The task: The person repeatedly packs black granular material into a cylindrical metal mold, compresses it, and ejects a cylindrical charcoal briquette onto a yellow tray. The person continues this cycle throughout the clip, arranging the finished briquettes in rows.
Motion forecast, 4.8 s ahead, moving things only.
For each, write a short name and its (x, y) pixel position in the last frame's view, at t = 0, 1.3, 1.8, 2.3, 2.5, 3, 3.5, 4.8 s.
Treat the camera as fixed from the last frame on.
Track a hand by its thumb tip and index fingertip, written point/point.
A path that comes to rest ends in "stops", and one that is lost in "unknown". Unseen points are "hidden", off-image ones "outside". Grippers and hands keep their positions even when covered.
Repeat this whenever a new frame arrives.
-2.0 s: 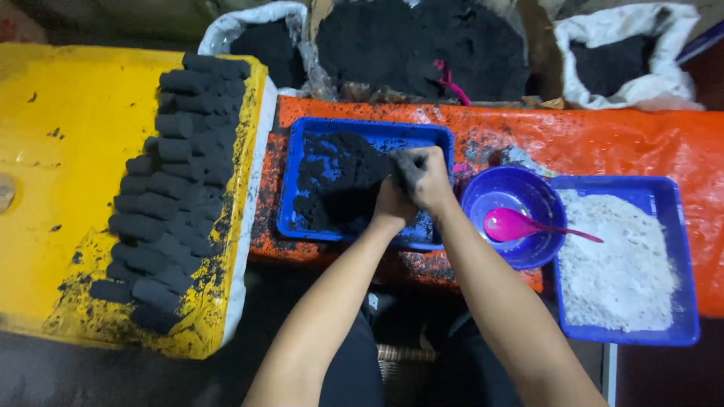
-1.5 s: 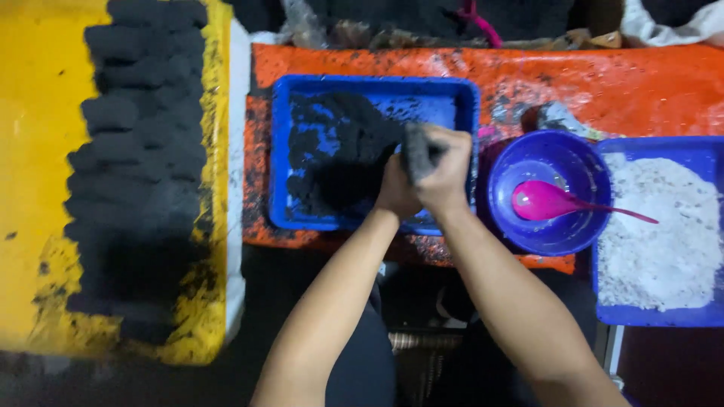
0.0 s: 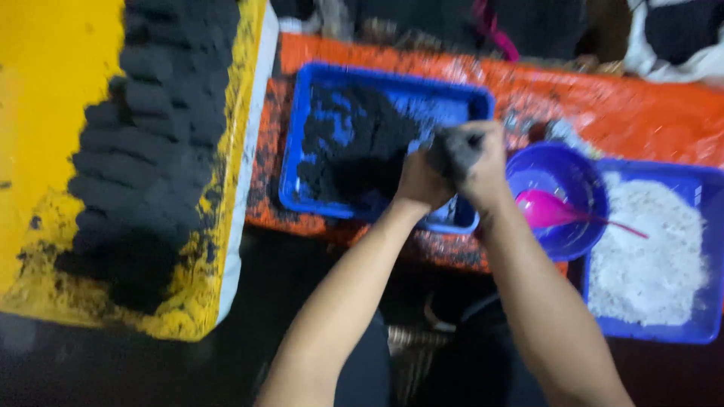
short cylindrical metal mold: hidden (427, 170) (422, 170) (417, 170) (415, 171) (439, 178) hidden (433, 173)
metal plunger rod with dark handle: (455, 154) (448, 157) (460, 134) (434, 148) (450, 153) (462, 152) stops
left hand: (462, 176)/(453, 174) (438, 174)/(434, 170) (432, 165)/(426, 163) (428, 183)/(420, 178) (428, 188)/(419, 180) (450, 187)/(448, 189) (454, 146)/(451, 149) (450, 184)/(443, 178)
right hand: (444, 135)/(447, 143) (431, 133)/(436, 166) (451, 109)/(452, 144) (435, 121)/(431, 157) (450, 122)/(451, 162) (446, 125)/(449, 154) (446, 122)/(451, 154) (448, 114)/(448, 150)

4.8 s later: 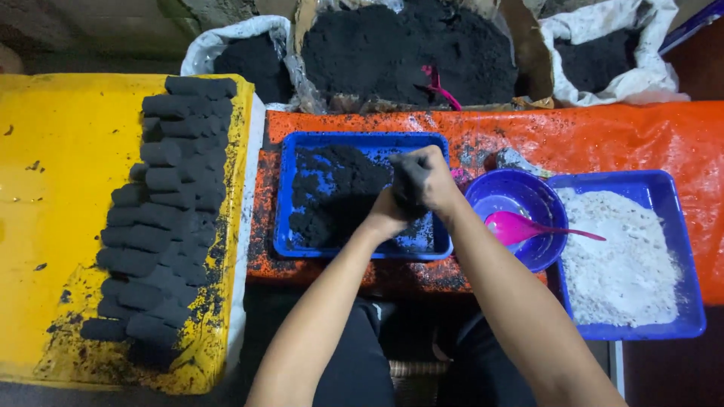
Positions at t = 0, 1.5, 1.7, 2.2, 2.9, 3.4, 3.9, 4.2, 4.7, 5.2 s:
short cylindrical metal mold: (405, 205) (398, 206) (399, 201) hidden hidden (393, 222) hidden hidden hidden (389, 216)
metal plunger rod with dark handle: (409, 180) (405, 191) (400, 191) (383, 176) (379, 183) (397, 214) (390, 205) (386, 199) (394, 182) (394, 195)
left hand: (421, 211)/(415, 208) (408, 221)/(402, 208) (412, 217)/(406, 209) (425, 200)/(416, 191) (422, 197)/(410, 189) (415, 212)/(405, 215) (417, 217)/(413, 212) (418, 209)/(411, 203) (421, 198)/(409, 190) (400, 209)/(396, 203)
right hand: (397, 153)/(402, 181) (384, 169)/(390, 192) (377, 173)/(384, 194) (384, 187)/(379, 184) (378, 183)/(388, 183) (391, 192)/(397, 195) (397, 216)/(399, 211) (393, 208)/(392, 190) (398, 188)/(403, 176) (380, 176)/(386, 192)

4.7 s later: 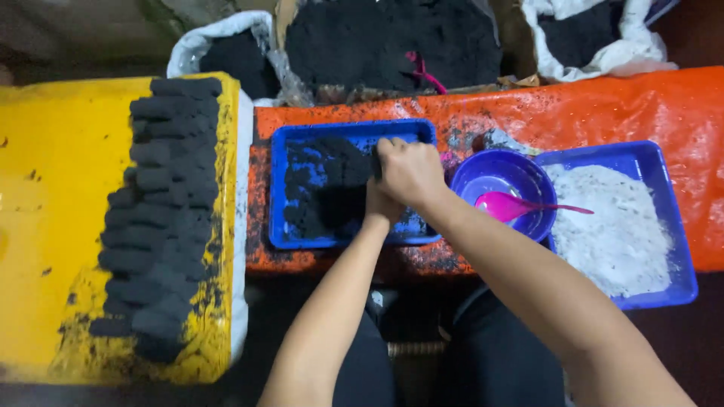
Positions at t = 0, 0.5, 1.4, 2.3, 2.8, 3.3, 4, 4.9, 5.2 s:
short cylindrical metal mold: hidden (379, 200) hidden (392, 204) (397, 191) (400, 194) (404, 198) hidden hidden
metal plunger rod with dark handle: (379, 165) (378, 177) (387, 175) (384, 187) (395, 166) (392, 185) (405, 176) (411, 180) (405, 171)
left hand: (409, 180)/(398, 173) (389, 193)/(385, 187) (406, 193)/(405, 189) (404, 205)/(405, 201) (412, 192)/(410, 195) (409, 197)/(403, 197) (413, 204)/(410, 204) (430, 212)/(424, 206) (441, 231)/(434, 222)
right hand: (384, 170)/(387, 158) (364, 159)/(370, 174) (374, 161)/(375, 179) (372, 176)/(378, 195) (382, 144)/(388, 171) (381, 170)/(383, 188) (392, 160)/(388, 173) (412, 152)/(403, 172) (409, 148)/(397, 170)

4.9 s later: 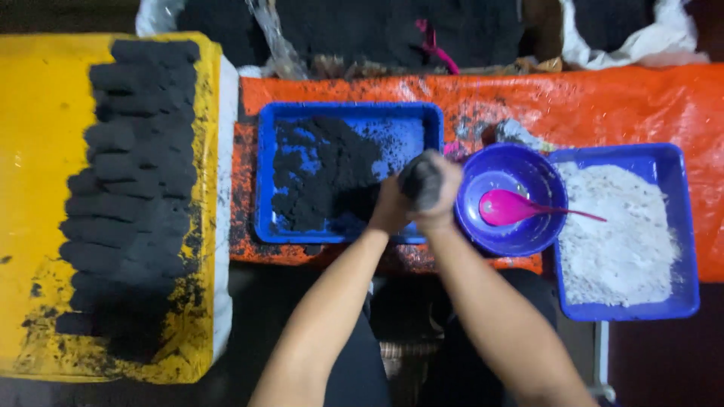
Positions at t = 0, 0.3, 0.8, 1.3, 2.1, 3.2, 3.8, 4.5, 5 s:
short cylindrical metal mold: hidden hidden (401, 197) (399, 196) (354, 177) outside outside (27, 396) (36, 374)
metal plunger rod with dark handle: (420, 184) (414, 176) (400, 182) (410, 182) (520, 179) outside outside outside outside
left hand: (435, 213)/(428, 205) (445, 232)/(438, 221) (418, 203)/(416, 194) (418, 205)/(409, 194) (372, 172)/(368, 170) outside outside (6, 390)/(39, 377) (52, 360)/(57, 362)
right hand: (423, 152)/(411, 173) (421, 150)/(404, 172) (381, 151)/(386, 179) (401, 156)/(399, 184) (580, 110)/(573, 112) outside outside outside outside

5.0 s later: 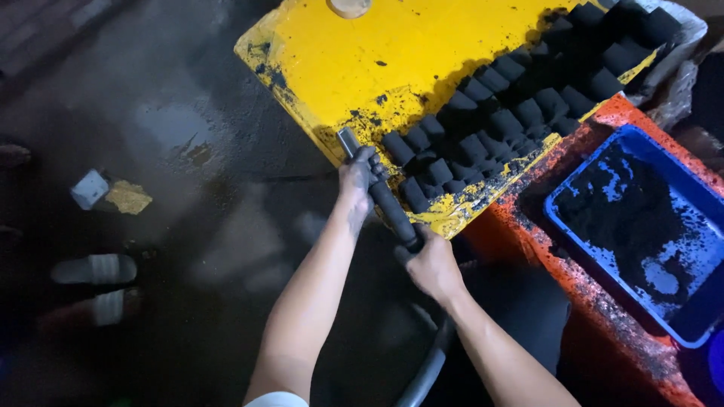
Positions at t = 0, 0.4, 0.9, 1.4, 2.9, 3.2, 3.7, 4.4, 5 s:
short cylindrical metal mold: (354, 148) (357, 147) (355, 148) (351, 144) (355, 142) (356, 140) (374, 157) (358, 173) (371, 169)
metal plunger rod with dark handle: (396, 217) (395, 215) (390, 215) (388, 214) (394, 213) (392, 213) (397, 213) (381, 233) (393, 233)
left hand: (371, 149)/(368, 153) (377, 153)/(372, 155) (376, 152)/(371, 156) (372, 151)/(369, 154) (381, 149)/(375, 151) (381, 151)/(374, 155) (399, 165)/(394, 172) (373, 172)/(364, 184) (389, 178)/(379, 186)
right hand: (394, 251)/(400, 238) (389, 251)/(399, 239) (389, 250)/(394, 239) (383, 247)/(398, 230) (394, 250)/(406, 233) (392, 248)/(395, 238) (392, 231)/(394, 228) (387, 279)/(399, 235) (385, 251)/(390, 234)

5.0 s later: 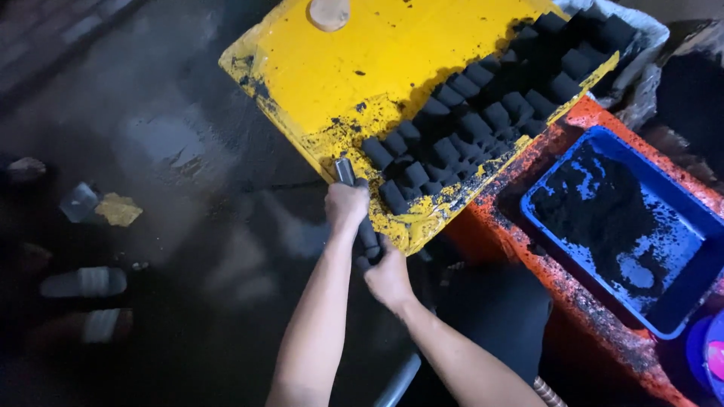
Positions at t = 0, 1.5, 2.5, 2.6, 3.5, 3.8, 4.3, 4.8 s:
short cylindrical metal mold: (346, 176) (355, 194) (415, 196) (468, 198) (629, 240) (629, 247) (646, 255) (654, 271)
metal plunger rod with dark handle: (368, 237) (371, 232) (470, 243) (521, 246) (656, 289) (659, 292) (675, 303) (690, 297)
left hand: (363, 184)/(355, 193) (373, 211)/(364, 223) (436, 207)/(434, 186) (490, 213)/(485, 191) (654, 252)/(645, 258) (651, 262)/(639, 268) (670, 264)/(657, 260) (665, 285)/(657, 257)
right hand: (360, 256)/(365, 239) (361, 249)/(362, 243) (485, 287)/(486, 254) (518, 285)/(535, 258) (639, 317)/(686, 310) (636, 306)/(661, 303) (654, 338)/(677, 330) (675, 330)/(689, 317)

